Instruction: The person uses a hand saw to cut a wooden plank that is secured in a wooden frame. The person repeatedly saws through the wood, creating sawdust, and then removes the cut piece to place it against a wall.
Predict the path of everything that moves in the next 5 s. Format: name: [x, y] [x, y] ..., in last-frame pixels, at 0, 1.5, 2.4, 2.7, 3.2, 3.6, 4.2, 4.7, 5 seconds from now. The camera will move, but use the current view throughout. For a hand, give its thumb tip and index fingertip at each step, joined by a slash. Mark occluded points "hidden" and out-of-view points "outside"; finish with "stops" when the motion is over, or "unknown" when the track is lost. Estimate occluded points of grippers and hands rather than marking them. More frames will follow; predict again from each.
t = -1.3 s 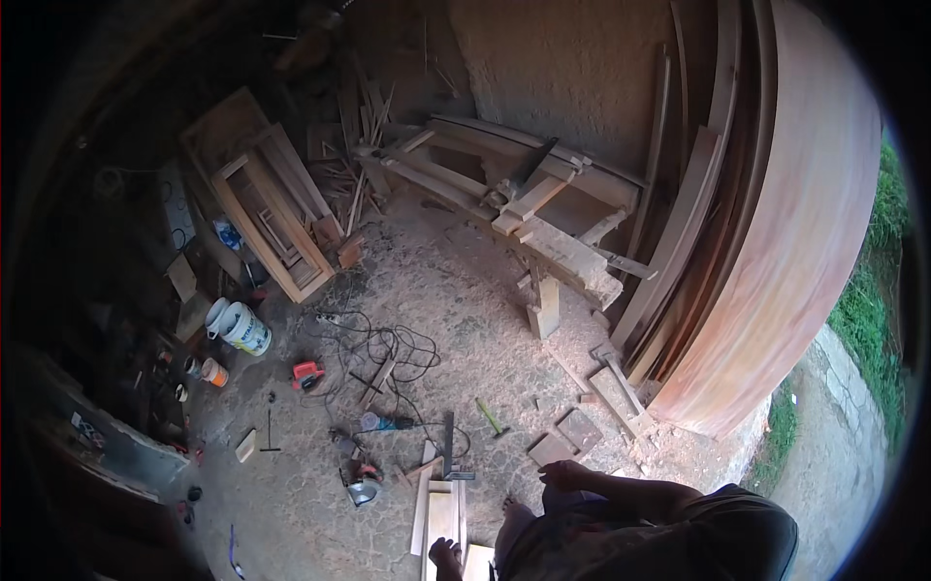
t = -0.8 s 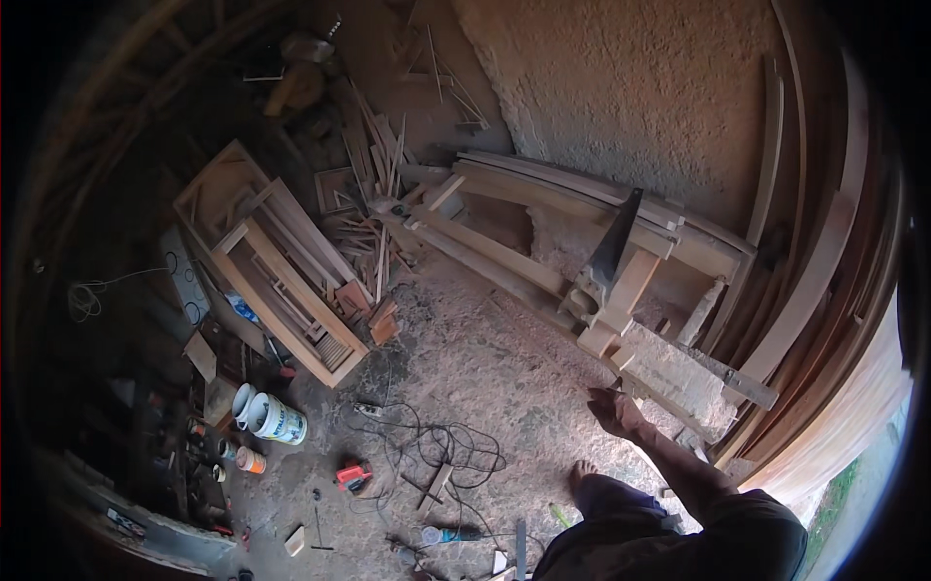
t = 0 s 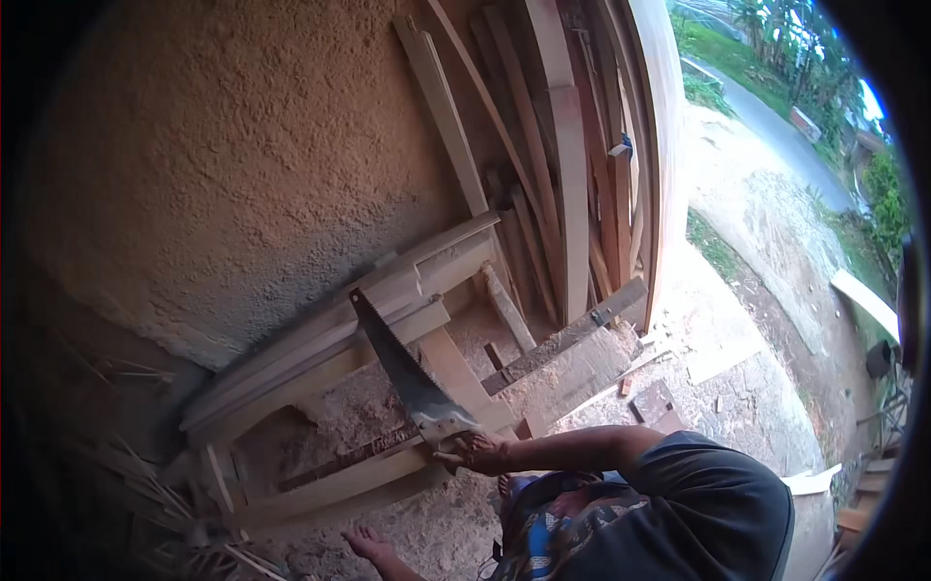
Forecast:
hand saw: [415, 381] [756, 225] [700, 306] [680, 321] [631, 321] [580, 336] [550, 440] [540, 483] [538, 481]
long pale wooden plank: [346, 484] [387, 224] [469, 180] stops
long tan wooden plank: [323, 373] [323, 373] [323, 373] [323, 373] [315, 383] [335, 438] [383, 464] [371, 463] [380, 464]
left hand: [346, 534]/[354, 530] [383, 198]/[373, 197] [532, 278]/[514, 266] [379, 372]/[379, 372] [313, 380]/[322, 377] [348, 433]/[358, 430] [408, 436]/[381, 429] [512, 414]/[496, 386] [500, 409]/[489, 395]
right hand: [458, 460]/[442, 452] [760, 286]/[774, 255] [708, 344]/[718, 321] [690, 366]/[706, 344] [666, 386]/[669, 370] [622, 388]/[624, 396] [580, 495]/[592, 468] [570, 533]/[585, 509] [566, 537]/[584, 510]

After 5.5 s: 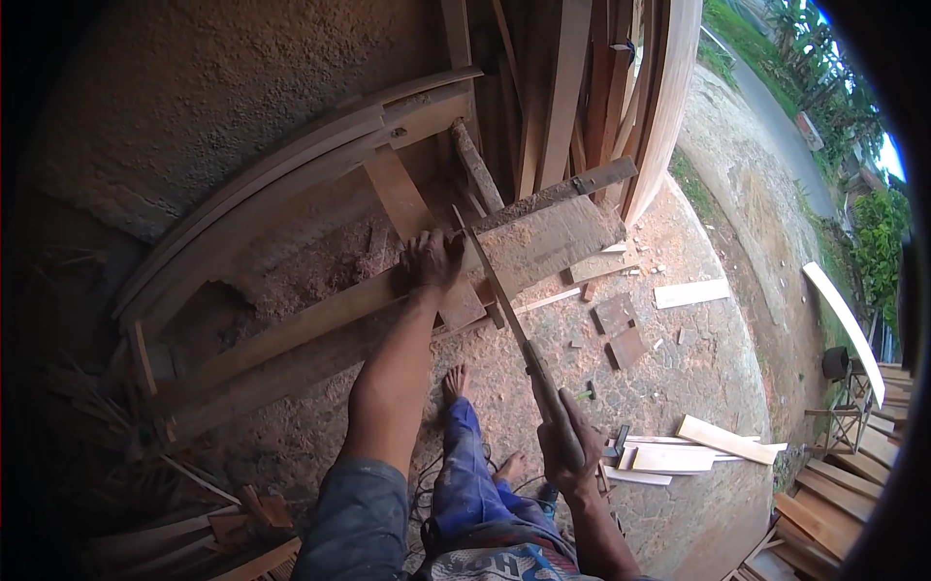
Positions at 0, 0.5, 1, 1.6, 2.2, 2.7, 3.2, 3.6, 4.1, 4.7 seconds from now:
hand saw: [524, 346] [529, 355] [526, 349] [541, 374] [519, 328] [517, 322] [519, 324] [543, 391] [544, 393] [519, 334]
right hand: [539, 428]/[565, 392] [540, 429]/[564, 392] [540, 423]/[560, 390] [556, 453]/[578, 417] [531, 393]/[547, 352] [531, 394]/[546, 352] [536, 388]/[542, 352] [560, 464]/[567, 427] [563, 466]/[568, 431] [532, 397]/[543, 362]

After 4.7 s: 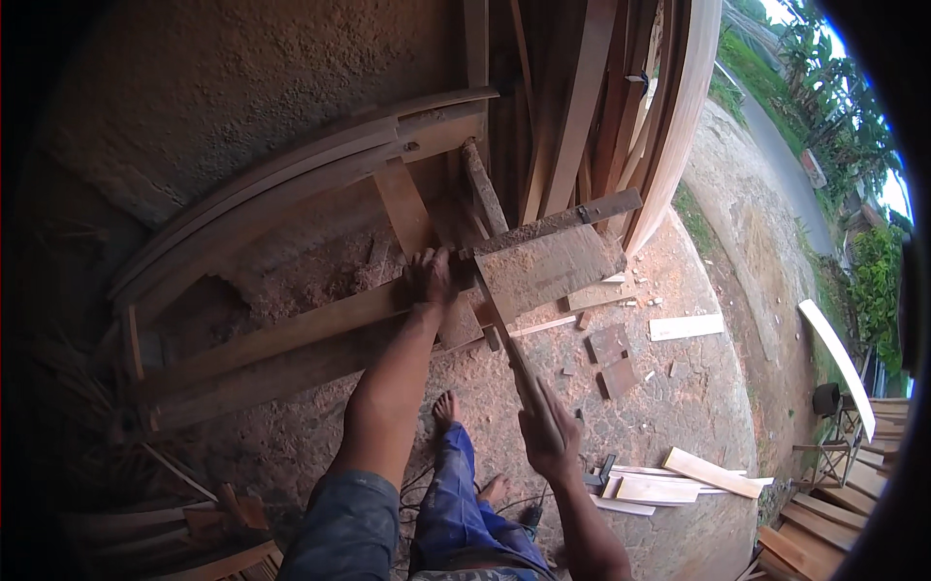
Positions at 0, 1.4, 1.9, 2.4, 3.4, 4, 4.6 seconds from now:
hand saw: [515, 356] [523, 408] [525, 422] [523, 410] [528, 409] [523, 383] [502, 301]
right hand: [524, 420]/[537, 385] [529, 475]/[544, 444] [531, 479]/[545, 447] [536, 483]/[545, 453] [536, 481]/[549, 444] [529, 436]/[540, 394] [509, 370]/[516, 332]

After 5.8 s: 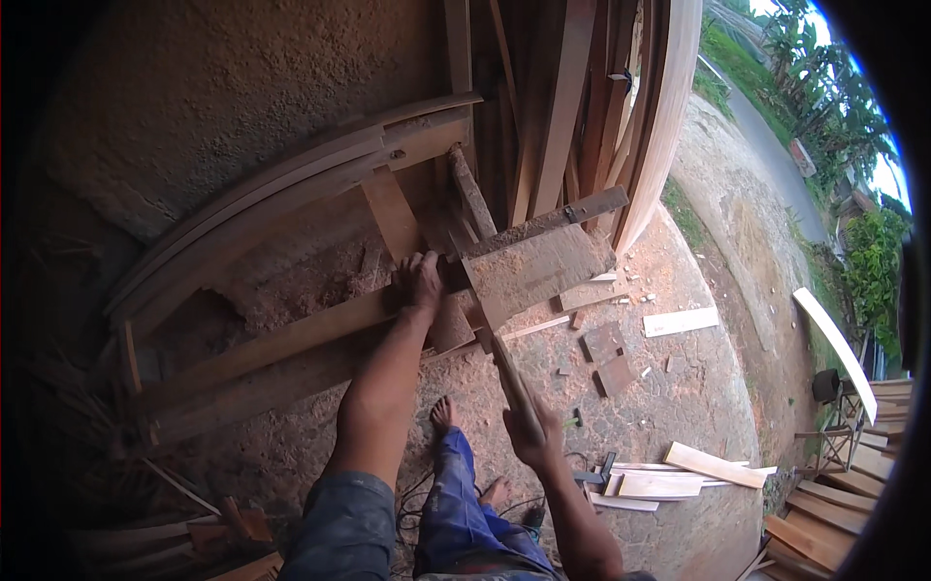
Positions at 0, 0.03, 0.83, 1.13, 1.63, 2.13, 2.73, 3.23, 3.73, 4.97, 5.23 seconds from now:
hand saw: [499, 353] [511, 378] [502, 324] [522, 397] [517, 388] [520, 390] [525, 406] [528, 409] [530, 403] [593, 382] [631, 425]
long tan wooden plank: [303, 336] [309, 333] [314, 327] [313, 333] [321, 330] [307, 333] [319, 328] [321, 332] [317, 333] [309, 332] [306, 337]
left hand: [442, 256]/[434, 261] [445, 256]/[437, 262] [448, 259]/[446, 260] [448, 259]/[443, 261] [440, 262]/[434, 262] [442, 256]/[437, 259] [451, 258]/[447, 263] [453, 259]/[447, 264] [452, 256]/[445, 263] [452, 261]/[442, 268] [456, 275]/[448, 265]
right hand: [509, 413]/[519, 375] [519, 438]/[530, 403] [512, 394]/[524, 363] [532, 469]/[552, 431] [519, 459]/[538, 414] [524, 458]/[538, 418] [541, 485]/[553, 454] [535, 477]/[547, 444] [539, 471]/[556, 432] [615, 476]/[635, 453] [658, 513]/[672, 485]

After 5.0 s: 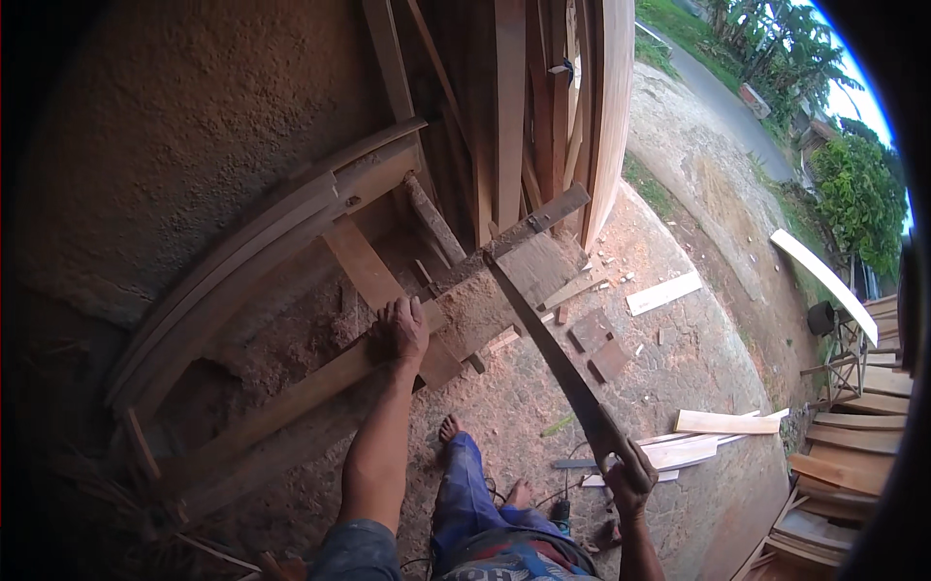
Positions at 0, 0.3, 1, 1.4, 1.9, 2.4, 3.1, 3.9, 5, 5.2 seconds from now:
hand saw: [575, 385] [620, 415] [541, 327] [506, 318] [562, 327] [582, 344] [529, 367] [496, 377] [485, 387] [486, 393]
long tan wooden plank: [298, 397] [297, 404] [269, 428] [305, 409] [147, 484] [265, 324] [307, 399] [300, 404] stops
left hand: [415, 301]/[407, 309] [422, 315]/[412, 307] [253, 477]/[254, 478] [217, 454]/[227, 452] [66, 462]/[74, 438] [214, 393]/[216, 402] [305, 392]/[292, 372] [433, 344]/[414, 316] [420, 310]/[409, 313] [424, 306]/[410, 309]
right hand: [616, 465]/[630, 440] [665, 489]/[672, 461] [548, 361]/[549, 338] [562, 385]/[569, 358] [598, 401]/[608, 369] [607, 415]/[620, 388] [549, 442]/[565, 411] [528, 440]/[543, 403] [507, 454]/[523, 417] [507, 455]/[525, 420]

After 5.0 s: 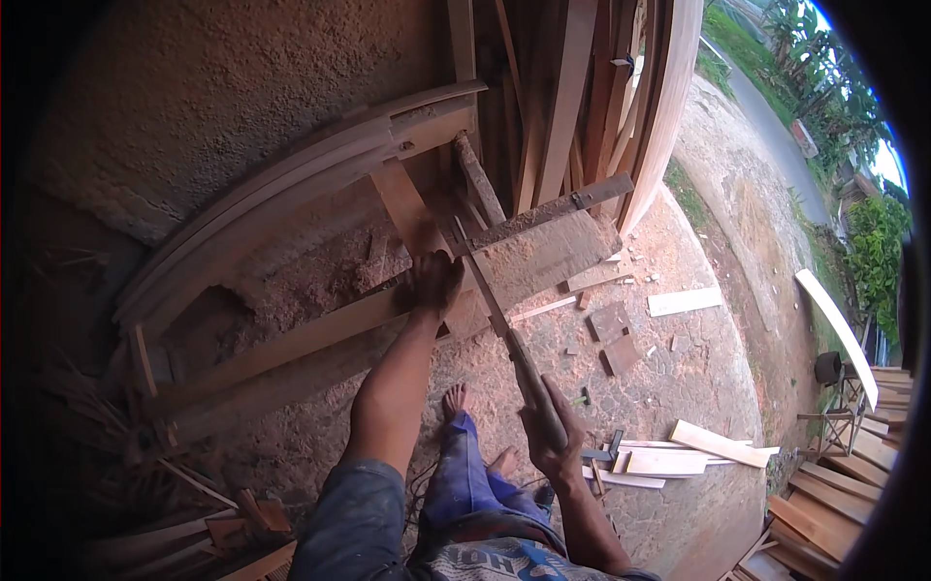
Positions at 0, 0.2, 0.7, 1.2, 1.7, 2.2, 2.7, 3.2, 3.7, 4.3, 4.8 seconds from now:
hand saw: [514, 341] [514, 347] [515, 350] [516, 343] [524, 355] [523, 361] [527, 369] [524, 373] [530, 384] [499, 291] [501, 295]
right hand: [522, 413]/[545, 378] [522, 415]/[546, 381] [523, 415]/[546, 381] [523, 406]/[545, 373] [532, 425]/[553, 388] [533, 424]/[551, 387] [537, 428]/[550, 394] [540, 441]/[554, 406] [542, 442]/[553, 406] [513, 359]/[521, 324] [511, 355]/[520, 320]

